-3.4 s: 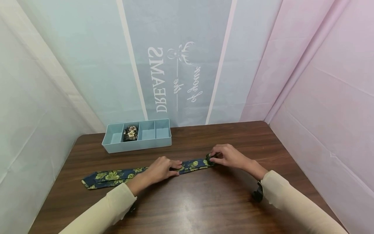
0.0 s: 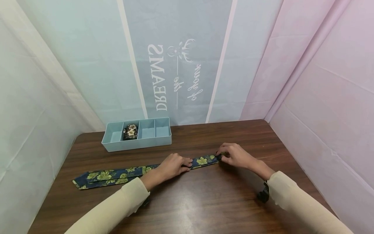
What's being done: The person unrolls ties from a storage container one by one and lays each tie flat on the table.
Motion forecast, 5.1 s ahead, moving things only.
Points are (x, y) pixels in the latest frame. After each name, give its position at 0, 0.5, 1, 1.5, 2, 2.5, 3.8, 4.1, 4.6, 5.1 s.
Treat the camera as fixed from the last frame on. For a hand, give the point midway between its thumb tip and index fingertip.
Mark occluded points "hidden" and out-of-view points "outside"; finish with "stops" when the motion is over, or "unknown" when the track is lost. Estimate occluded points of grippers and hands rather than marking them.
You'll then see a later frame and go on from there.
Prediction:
navy tie with green floral pattern: (149, 169) (148, 169) (151, 169) (154, 169) (155, 169) stops
left hand: (194, 168) (192, 169) (203, 166) (210, 165) (210, 167) (209, 168) (208, 169) stops
right hand: (222, 157) (228, 157) (224, 158) (225, 157) (228, 158) (231, 158) (240, 157) (242, 157) (246, 157) (250, 157)

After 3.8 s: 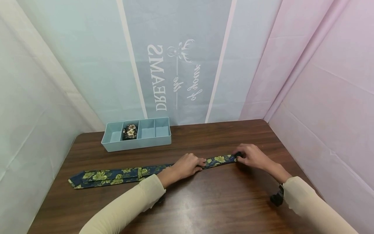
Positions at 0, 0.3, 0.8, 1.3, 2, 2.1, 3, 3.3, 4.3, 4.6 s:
navy tie with green floral pattern: (157, 170) (157, 170) (157, 169) (157, 170) (153, 169) (149, 170) (163, 170) stops
left hand: (207, 168) (207, 168) (206, 168) (205, 169) (197, 166) (194, 164) (155, 159) (138, 156) (92, 160) (87, 164)
right hand: (239, 157) (242, 157) (246, 157) (249, 157) (250, 158) (250, 158) (246, 154) (245, 153) (242, 154) (242, 154)

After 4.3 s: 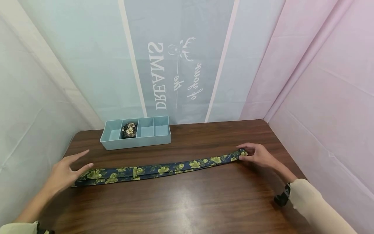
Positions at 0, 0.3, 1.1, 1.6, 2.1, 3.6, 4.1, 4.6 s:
navy tie with green floral pattern: (162, 170) (162, 170) (163, 170) (162, 170) (162, 170) (172, 151) (176, 149) (178, 149)
left hand: (90, 158) (86, 162) (84, 170) (84, 177) (83, 176) (93, 155) (101, 151) (107, 152)
right hand: (242, 154) (242, 153) (241, 154) (241, 154) (242, 154) (254, 135) stops

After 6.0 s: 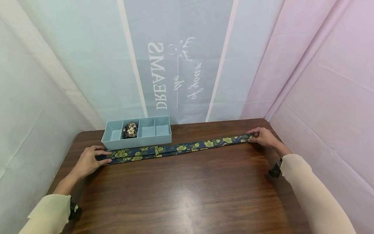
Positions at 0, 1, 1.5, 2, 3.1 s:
left hand: (111, 159) (102, 142) (108, 132) (116, 132) (124, 131)
right hand: (251, 137) (248, 127) (240, 122) (227, 119) (190, 118)

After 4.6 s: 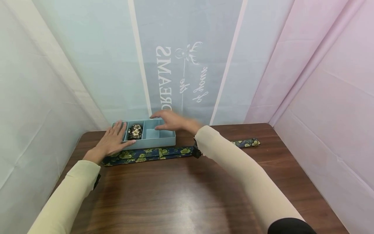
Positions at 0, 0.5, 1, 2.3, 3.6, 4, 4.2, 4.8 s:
right hand: (153, 123) (144, 126) (135, 130) (132, 135) (132, 132) (131, 131) (131, 129) (132, 125)

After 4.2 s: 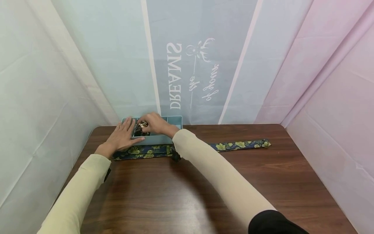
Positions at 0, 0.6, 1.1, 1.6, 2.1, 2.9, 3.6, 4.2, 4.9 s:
rolled black floral tie: (142, 127) (142, 126) (146, 125) (155, 128) (166, 136) (183, 152) (203, 161) (212, 166) (215, 169)
right hand: (140, 126) (141, 122) (145, 121) (154, 124) (165, 132) (184, 148) (204, 158) (214, 163) (216, 167)

